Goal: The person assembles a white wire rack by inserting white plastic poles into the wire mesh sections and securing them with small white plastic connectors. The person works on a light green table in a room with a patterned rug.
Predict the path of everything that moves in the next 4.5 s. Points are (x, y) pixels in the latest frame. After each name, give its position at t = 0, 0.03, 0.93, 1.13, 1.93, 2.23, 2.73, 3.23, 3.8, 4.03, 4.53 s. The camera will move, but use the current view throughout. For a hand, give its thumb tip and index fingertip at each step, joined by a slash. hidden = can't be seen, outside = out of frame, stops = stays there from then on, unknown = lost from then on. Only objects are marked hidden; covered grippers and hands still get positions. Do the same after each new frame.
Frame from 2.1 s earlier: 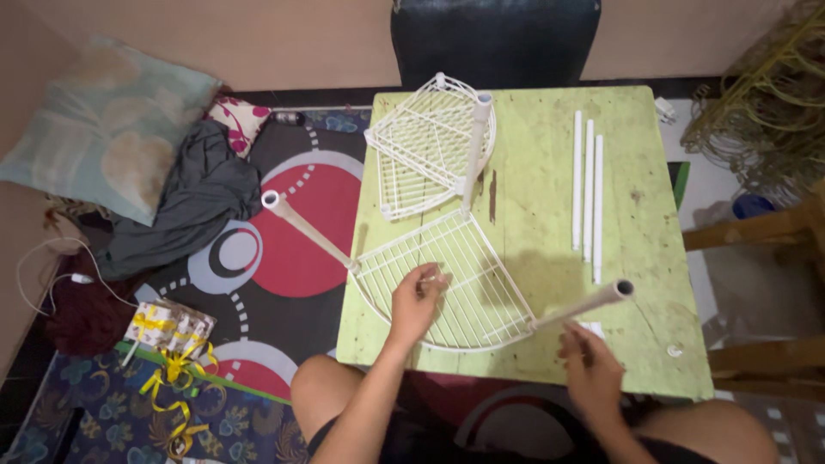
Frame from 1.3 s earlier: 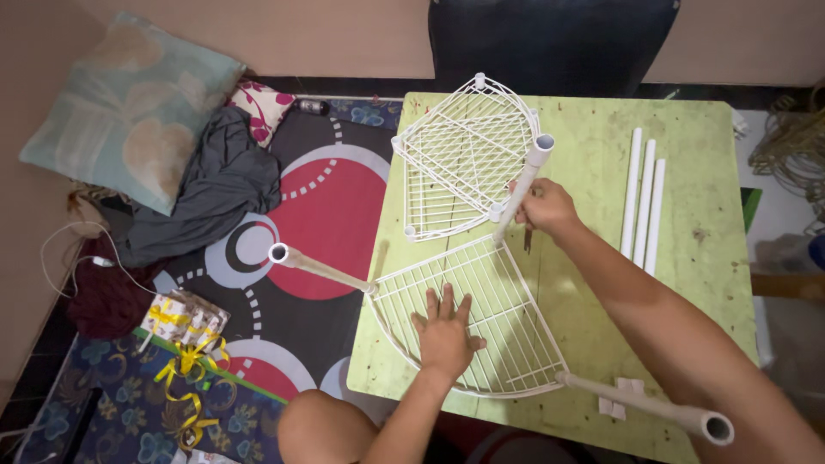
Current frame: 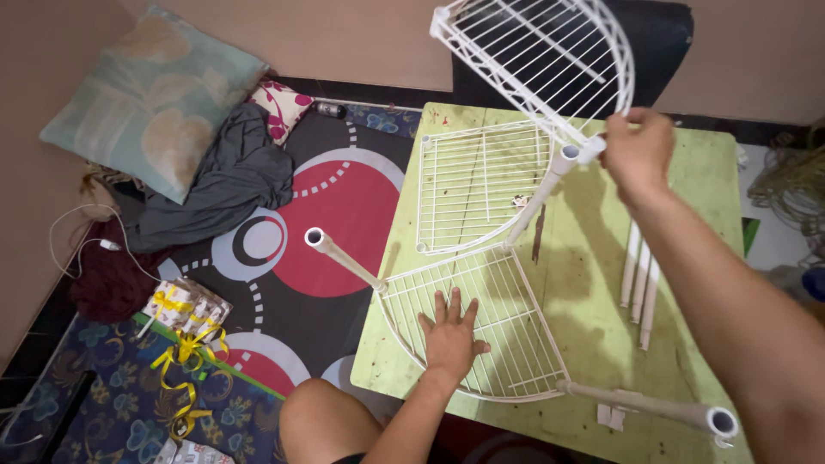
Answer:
white wire corner shelf: (548, 58) (559, 57) (667, 195) (695, 286) outside outside hidden (546, 445) (552, 365) (552, 359) (550, 377)
left hand: (488, 350)/(473, 300) (488, 351)/(473, 300) (369, 281)/(421, 206) (315, 296)/(381, 249) (225, 360)/(298, 250) (229, 419)/(325, 307) outside/(525, 436) (250, 330)/(359, 252) (314, 257)/(308, 206) (317, 259)/(315, 212) (316, 278)/(312, 234)
right hand: (614, 121)/(615, 121) (627, 119)/(626, 119) outside outside outside outside outside/(615, 378) (729, 273)/(729, 292) (707, 242)/(684, 270) (698, 242)/(671, 257) (686, 256)/(668, 272)

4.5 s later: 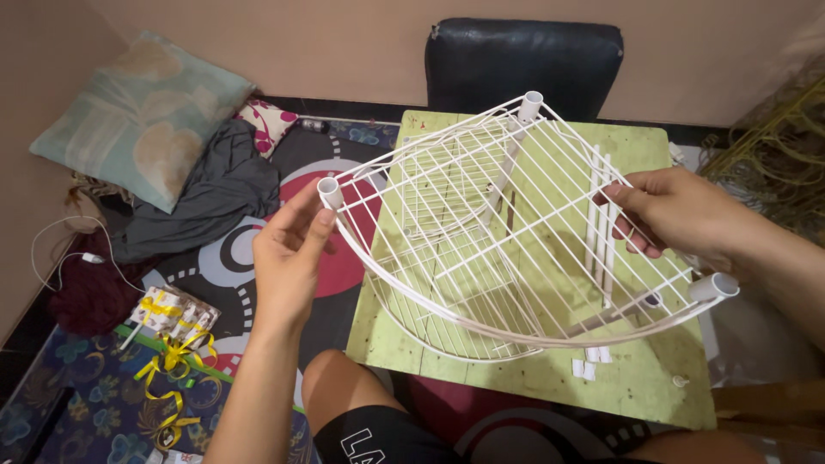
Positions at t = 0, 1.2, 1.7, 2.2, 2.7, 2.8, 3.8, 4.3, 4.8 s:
white wire corner shelf: (513, 232) (503, 239) (489, 230) (481, 221) (475, 216) stops
left hand: (330, 212)/(324, 184) (317, 208)/(317, 188) (310, 180)/(314, 167) (317, 158)/(311, 145) (311, 154)/(308, 140) (311, 155)/(308, 141) (313, 161)/(309, 149) stops
right hand: (606, 187)/(599, 208) (588, 198)/(595, 233) (604, 201)/(583, 210) (596, 195)/(577, 195) (584, 196)/(565, 196) (584, 194)/(565, 197) (630, 252)/(607, 235) (646, 249)/(622, 230) (633, 313)/(637, 261)

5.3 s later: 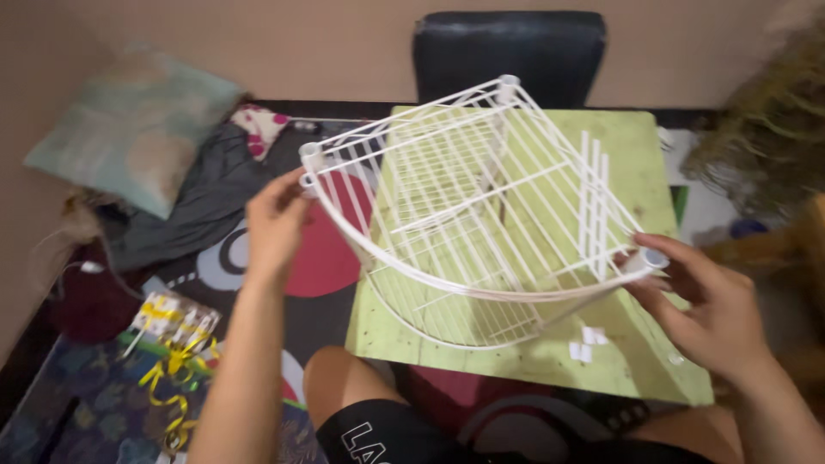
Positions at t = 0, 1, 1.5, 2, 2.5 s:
white wire corner shelf: (474, 200) (495, 202) (493, 204) (490, 209) (483, 207)
left hand: (302, 199)/(307, 169) (336, 178)/(321, 148) (334, 179)/(324, 151) (313, 176)/(310, 144) (304, 162)/(315, 146)
right hand: (634, 286)/(636, 235) (635, 299)/(644, 249) (637, 294)/(641, 264) (655, 294)/(634, 266) (640, 284)/(654, 239)

